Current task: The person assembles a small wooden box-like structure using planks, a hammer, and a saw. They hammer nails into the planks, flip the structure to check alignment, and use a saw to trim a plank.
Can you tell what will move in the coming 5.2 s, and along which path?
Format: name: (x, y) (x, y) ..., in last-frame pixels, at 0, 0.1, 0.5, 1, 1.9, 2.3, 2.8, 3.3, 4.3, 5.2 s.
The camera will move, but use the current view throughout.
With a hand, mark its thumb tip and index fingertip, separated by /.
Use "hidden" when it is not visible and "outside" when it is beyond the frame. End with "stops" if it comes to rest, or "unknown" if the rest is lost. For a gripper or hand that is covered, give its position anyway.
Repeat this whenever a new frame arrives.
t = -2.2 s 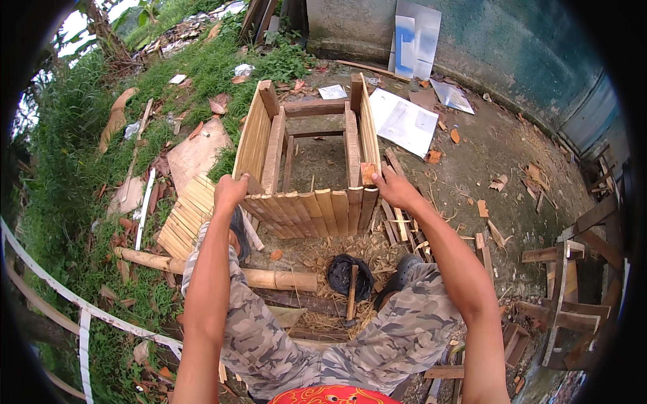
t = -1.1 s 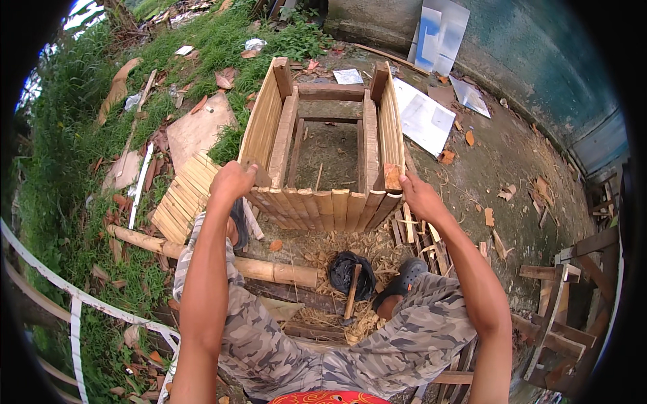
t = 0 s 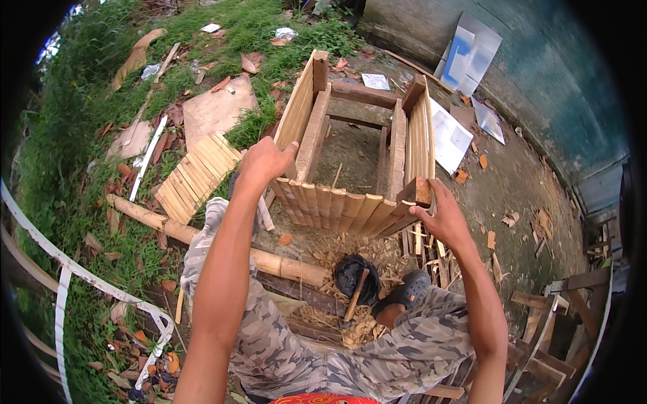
wooden box frame clad with bamboo slats: (352, 157) (354, 156) (358, 156) (353, 158) (361, 154) (358, 161) (365, 129) (378, 103) (377, 73) (378, 75)
left hand: (296, 146)/(266, 148) (296, 144)/(266, 146) (290, 134)/(270, 139) (281, 135)/(268, 146) (290, 138)/(273, 151) (282, 119)/(292, 130) (277, 124)/(271, 132) (315, 152)/(304, 118) (306, 96)/(305, 67) (308, 101)/(305, 75)
right hand: (414, 208)/(434, 179) (416, 208)/(437, 176) (422, 203)/(442, 174) (401, 212)/(412, 180) (369, 201)/(383, 191) (393, 171)/(407, 159) (408, 90)/(449, 78) (450, 114)/(468, 109) (426, 181)/(431, 175) (423, 183)/(430, 174)

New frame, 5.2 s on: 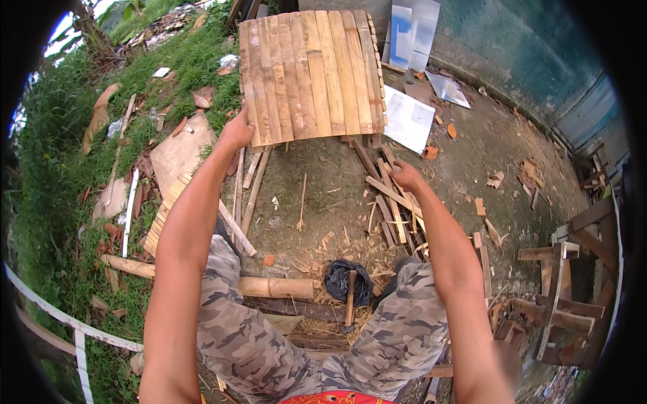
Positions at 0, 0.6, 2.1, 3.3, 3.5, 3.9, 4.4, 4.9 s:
wooden box frame clad with bamboo slats: (311, 79) (311, 78) (307, 78) (312, 81) (313, 87) (294, 91) (293, 125) (293, 138)
left hand: (252, 125)/(243, 100) (256, 121)/(247, 98) (251, 143)/(265, 153) (253, 123)/(253, 137) (261, 134)/(261, 145) (239, 140)/(245, 152) (217, 182)/(233, 196) (220, 201)/(229, 225)
right hand: (387, 171)/(393, 160) (384, 152)/(399, 134) (366, 143)/(380, 120) (372, 115)/(387, 117) (379, 116)/(388, 121) (368, 114)/(384, 113) (378, 166)/(399, 176) (386, 188)/(398, 193)

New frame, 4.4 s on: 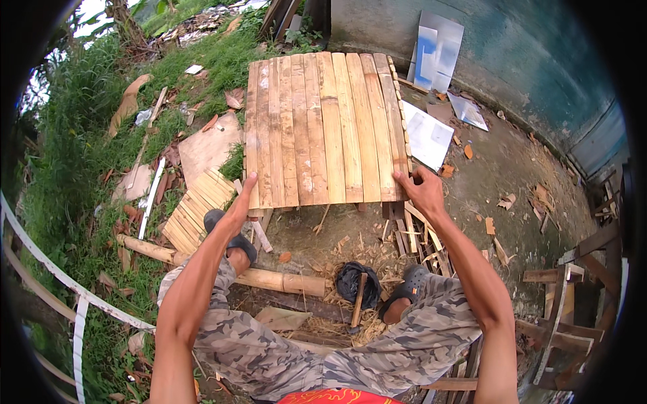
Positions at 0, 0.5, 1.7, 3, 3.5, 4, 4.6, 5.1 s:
wooden box frame clad with bamboo slats: (326, 131) (327, 141) (325, 142) (326, 116) (335, 131) (332, 133) (333, 126) (332, 126)
thin bamboo slat: (419, 215) (419, 215) (419, 215) (419, 215) (419, 215) (414, 213) (436, 197) (356, 146)
left hand: (252, 173)/(262, 190) (253, 190)/(255, 216) (218, 215)/(231, 220) (263, 115)/(274, 125) (266, 126)/(276, 136) (259, 131)/(266, 144) (262, 130)/(271, 145) (253, 159)/(251, 162)
right hand: (397, 174)/(414, 185) (403, 194)/(413, 200) (405, 196)/(414, 196) (391, 146)/(392, 159) (406, 157)/(405, 171) (431, 244)/(437, 236) (451, 218)/(456, 212) (426, 155)/(431, 154)

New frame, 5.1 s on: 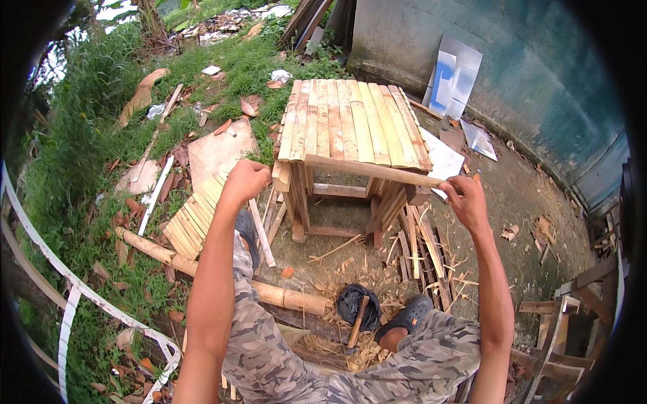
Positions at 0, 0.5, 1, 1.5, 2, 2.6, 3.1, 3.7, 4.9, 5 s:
thin bamboo slat: (376, 172) (340, 177) (357, 177) (357, 181) (355, 182) (357, 187) (357, 198) (352, 203) (385, 199) (408, 193)
left hand: (270, 173)/(266, 175) (273, 186)/(267, 177) (271, 180)/(265, 171) (270, 182)/(264, 170) (270, 186)/(266, 172) (264, 192)/(262, 180) (254, 200)/(254, 186) (258, 202)/(259, 189) (259, 197)/(256, 181) (264, 192)/(260, 178)
right hand: (442, 186)/(447, 185) (401, 182)/(412, 179) (433, 187)/(431, 178) (431, 193)/(431, 182) (433, 196)/(433, 186) (432, 204)/(434, 193) (435, 212)/(436, 202) (441, 213)/(445, 205) (463, 203)/(465, 195) (489, 203)/(492, 197)

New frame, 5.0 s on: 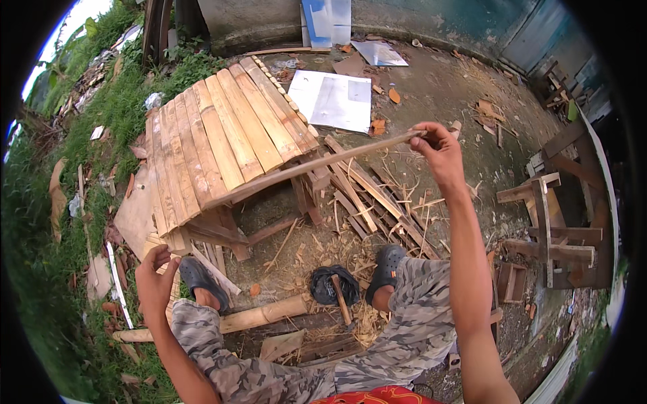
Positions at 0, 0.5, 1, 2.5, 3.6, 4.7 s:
thin bamboo slat: (311, 166) (397, 137) (392, 184) stops
hand saw with wooden handle: hidden hidden hidden hidden (451, 340) (476, 233)
left hand: (175, 258)/(165, 246) (179, 242)/(155, 228) (243, 272)/(216, 246) (312, 289)/(307, 271) (321, 292)/(319, 280) (462, 285)/(456, 253)
right hand: (411, 137)/(412, 127) (430, 182)/(431, 179) (411, 221)/(413, 219) (455, 262)/(456, 262) (444, 319)/(443, 321) (501, 270)/(500, 270)

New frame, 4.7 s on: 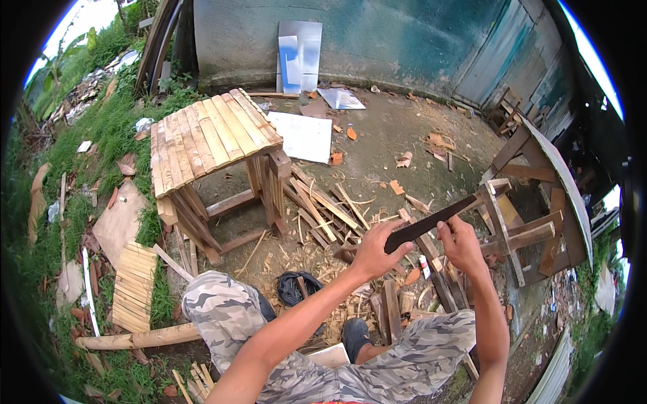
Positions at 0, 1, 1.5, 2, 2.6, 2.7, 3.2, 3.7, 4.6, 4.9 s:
wooden box frame clad with bamboo slats: (219, 167) (219, 167) (219, 167) (219, 167) (219, 167) (219, 167) (208, 161) (211, 159) (212, 162) (217, 160)
hand saw with wooden handle: (425, 226) (284, 185) (244, 197) (269, 202) (347, 167) (352, 165) (348, 175) (339, 167) (324, 162) (321, 161)
left hand: (410, 244)/(400, 223) (213, 171)/(222, 177) (159, 146)/(149, 144) (166, 148)/(172, 158) (211, 163)/(220, 180) (216, 158)/(219, 176) (184, 164)/(193, 172) (147, 167)/(138, 183) (158, 161)/(148, 174) (163, 162)/(167, 173)
right hand: (441, 224)/(443, 227) (326, 221)/(327, 228) (312, 229)/(309, 232) (336, 232)/(334, 235) (375, 200)/(374, 205) (377, 197)/(375, 202) (378, 200)/(377, 204) (362, 201)/(362, 195) (338, 187)/(341, 181) (337, 184)/(339, 180)

